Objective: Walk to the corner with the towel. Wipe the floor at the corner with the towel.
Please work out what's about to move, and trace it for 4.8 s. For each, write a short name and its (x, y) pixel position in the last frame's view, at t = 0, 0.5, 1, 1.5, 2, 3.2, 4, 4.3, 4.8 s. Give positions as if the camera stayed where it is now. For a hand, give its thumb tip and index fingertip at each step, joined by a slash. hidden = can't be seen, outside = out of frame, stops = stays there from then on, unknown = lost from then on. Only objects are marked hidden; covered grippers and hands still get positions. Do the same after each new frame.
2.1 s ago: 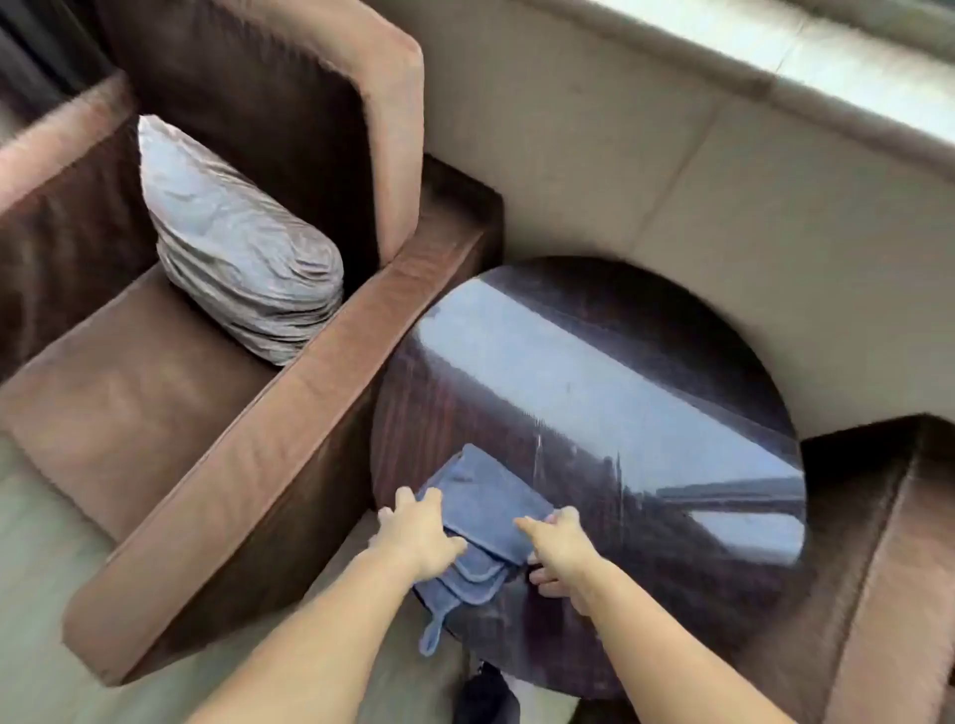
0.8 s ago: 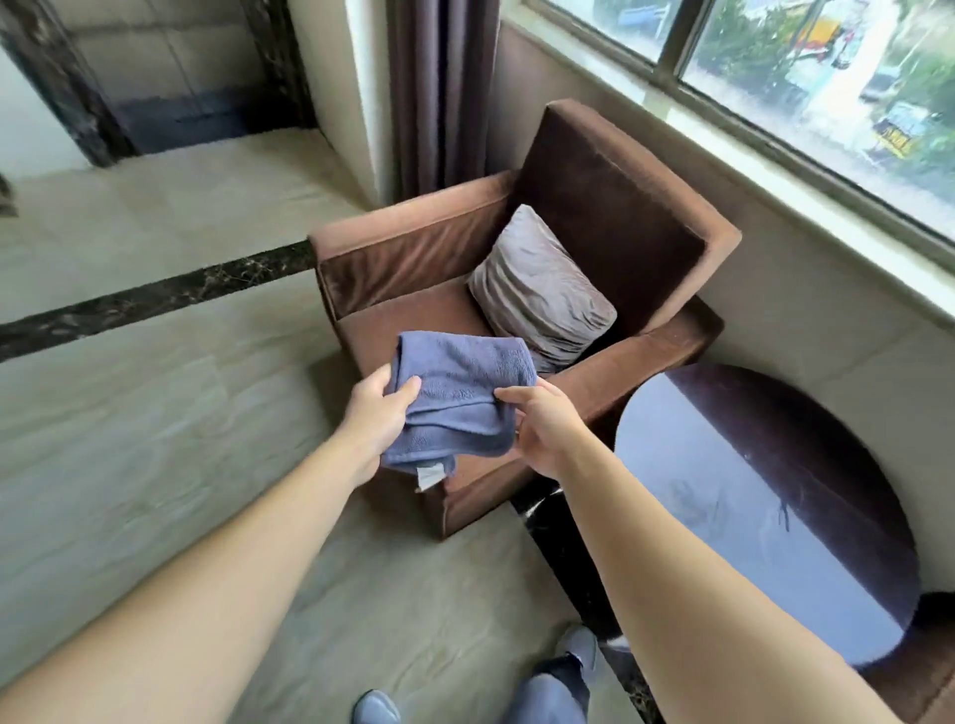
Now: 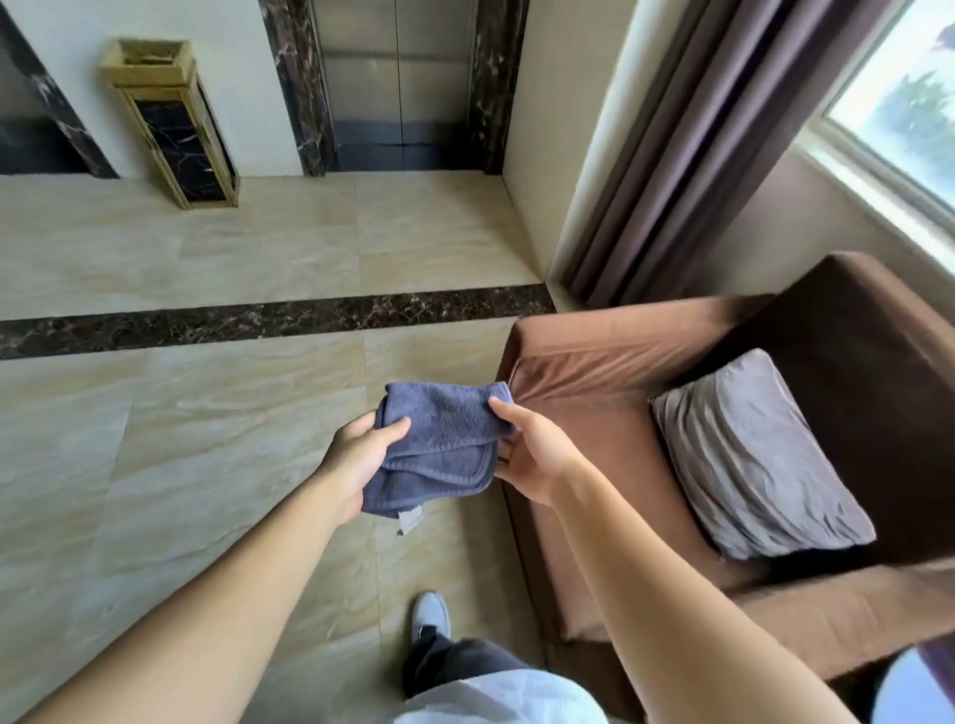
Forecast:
folded blue-purple towel: (439, 443) (414, 257) (466, 158) (518, 148) (522, 216) (508, 225) (509, 234) (509, 241) (500, 214)
left hand: (412, 417)/(417, 418) (391, 253)/(397, 249) (456, 149)/(459, 151) (509, 142)/(510, 147) (515, 217)/(514, 216) (484, 240)/(478, 234) (484, 240)/(477, 235) (484, 241)/(478, 236) (472, 206)/(469, 204)
right hand: (486, 405)/(472, 411) (443, 232)/(441, 236) (491, 146)/(487, 157) (540, 136)/(535, 147) (533, 211)/(529, 212) (499, 225)/(504, 219) (500, 239)/(504, 232) (497, 247)/(501, 239) (489, 218)/(491, 210)

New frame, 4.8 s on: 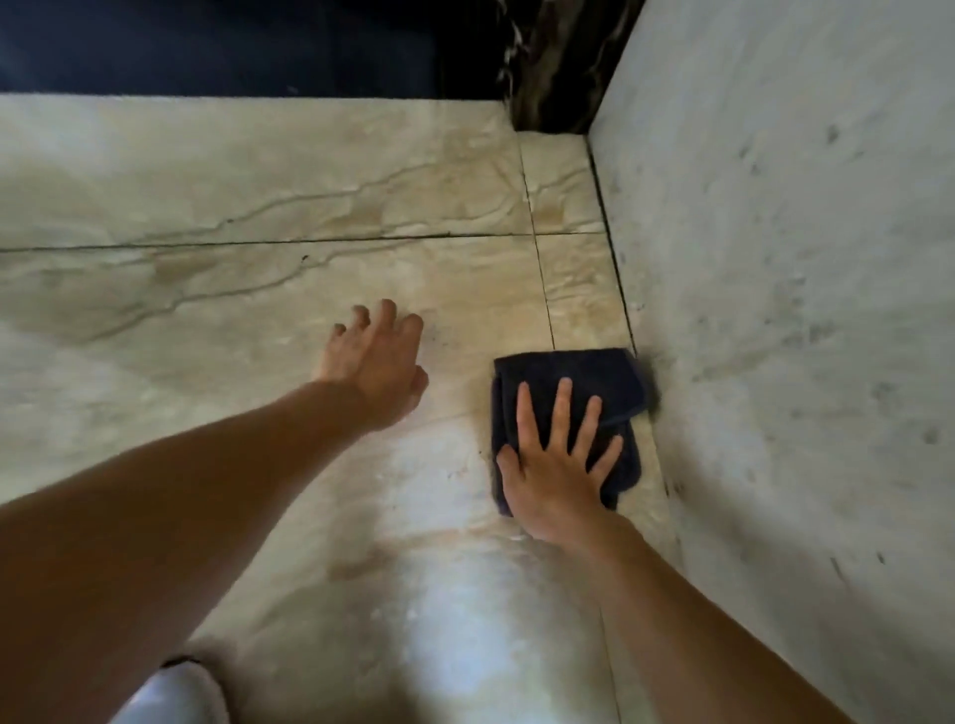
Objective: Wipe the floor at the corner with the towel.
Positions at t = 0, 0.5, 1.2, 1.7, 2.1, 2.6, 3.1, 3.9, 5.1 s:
folded blue-purple towel: (567, 427) (559, 257) (548, 189) (535, 227) (525, 192) (499, 204) (423, 54) (436, 111) (387, 83)
left hand: (420, 366)/(407, 335) (439, 204)/(423, 147) (439, 205)/(423, 148) (441, 206)/(425, 151) (435, 196)/(427, 148) (378, 162)/(341, 112) (371, 165)/(337, 129) (374, 174)/(341, 140) (354, 131)/(329, 130)
right hand: (505, 443)/(525, 382) (502, 266)/(527, 228) (525, 210)/(515, 177) (511, 257)/(493, 218) (487, 187)/(479, 171) (451, 216)/(454, 174) (386, 70)/(391, 35) (396, 137)/(399, 96) (349, 101)/(353, 66)

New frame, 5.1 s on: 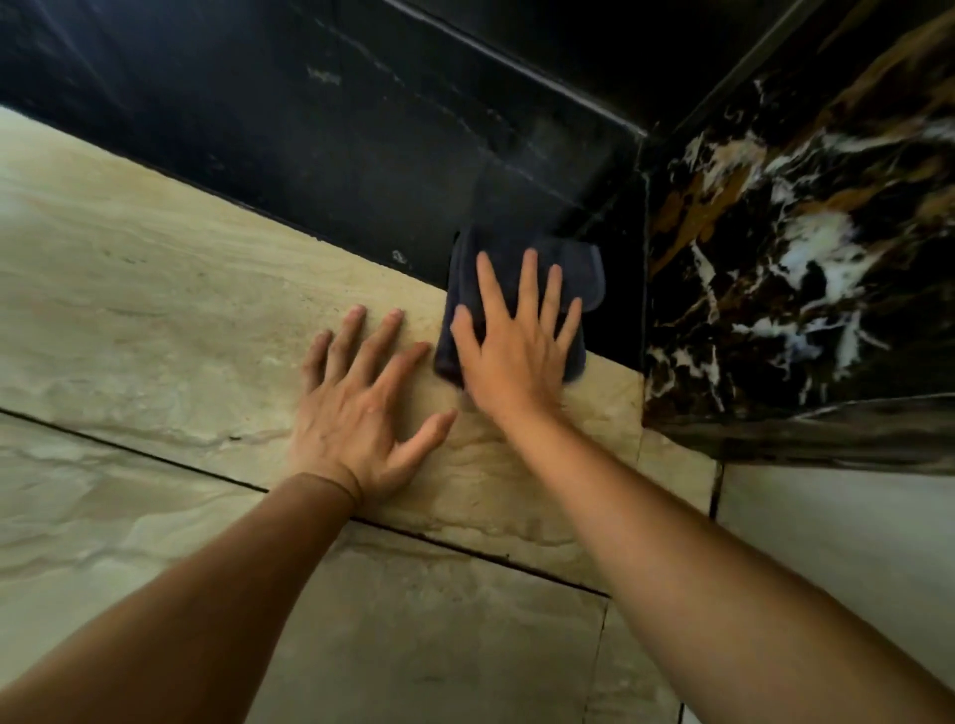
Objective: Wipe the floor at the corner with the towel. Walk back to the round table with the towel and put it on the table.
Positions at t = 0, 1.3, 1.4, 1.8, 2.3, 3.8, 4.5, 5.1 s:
folded blue-purple towel: (519, 307) (436, 589) (401, 654) hidden hidden hidden hidden hidden
left hand: (449, 402)/(420, 340) (371, 609)/(386, 518) (317, 676)/(338, 557) unknown
right hand: (462, 314)/(487, 260) (475, 591)/(483, 523) (458, 642)/(458, 559) unknown

